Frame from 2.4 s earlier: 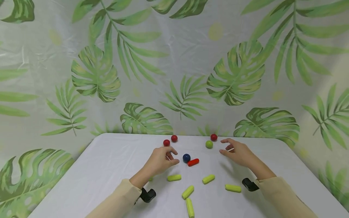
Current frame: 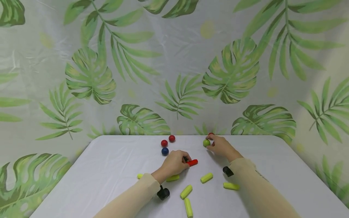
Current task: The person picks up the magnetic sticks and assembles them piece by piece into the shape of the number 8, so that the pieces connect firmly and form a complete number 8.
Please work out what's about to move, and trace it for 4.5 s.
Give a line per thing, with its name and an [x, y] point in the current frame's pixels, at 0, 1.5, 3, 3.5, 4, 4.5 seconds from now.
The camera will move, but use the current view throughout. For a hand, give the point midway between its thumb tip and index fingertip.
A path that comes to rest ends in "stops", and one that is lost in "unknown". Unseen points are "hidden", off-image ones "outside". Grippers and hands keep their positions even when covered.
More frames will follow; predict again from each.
green magnetic ball: [206, 143] [206, 145] [206, 157] [205, 160] stops
right hand: [208, 143] [207, 144] [208, 157] [206, 159] stops

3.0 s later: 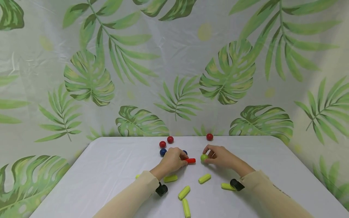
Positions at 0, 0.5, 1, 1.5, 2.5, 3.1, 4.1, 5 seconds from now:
red magnetic stick: [190, 160] [190, 161] [193, 162] [192, 163] [191, 162] [191, 163] [191, 163] [197, 157]
left hand: [190, 161] [190, 161] [192, 161] [191, 162] [191, 162] [190, 154] stops

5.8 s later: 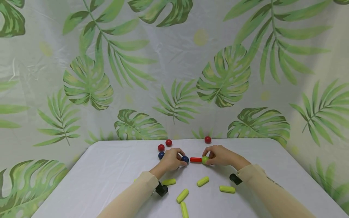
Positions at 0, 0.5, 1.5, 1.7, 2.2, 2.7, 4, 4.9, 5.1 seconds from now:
yellow-green magnetic stick: [169, 182] [169, 182] [169, 182] [169, 182] [169, 182] [169, 182] [169, 181] [177, 174] [180, 172]
left hand: [188, 160] [188, 160] [187, 160] [185, 160] [178, 171] [174, 180] [172, 182] [180, 174] [182, 171]
right hand: [206, 160] [205, 161] [198, 160] [197, 160] [197, 161] [196, 161] [196, 160] stops

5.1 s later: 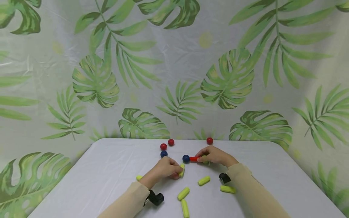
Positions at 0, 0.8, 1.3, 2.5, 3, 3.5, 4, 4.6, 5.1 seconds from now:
yellow-green magnetic stick: [182, 171] [185, 168] stops
left hand: [184, 170] [188, 167] [188, 167] [189, 167] [188, 166] [184, 160] [189, 157] stops

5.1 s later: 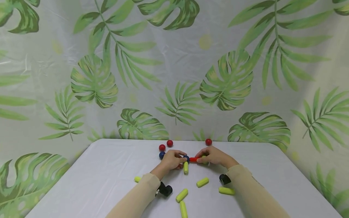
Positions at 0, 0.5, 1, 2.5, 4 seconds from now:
red magnetic ball: [208, 142] [208, 142] [208, 142] [210, 147] [198, 164]
right hand: [198, 159] [207, 144] [209, 140] [210, 145] [199, 163]

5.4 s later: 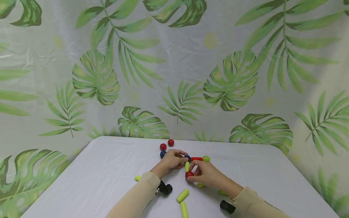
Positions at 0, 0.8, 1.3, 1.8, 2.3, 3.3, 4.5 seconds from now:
left hand: [190, 157] [190, 157] [190, 157] [189, 157] [189, 160] [190, 176] [189, 175]
right hand: [191, 175] [189, 175] [188, 176] [187, 175] [194, 174] [204, 179] [204, 180]

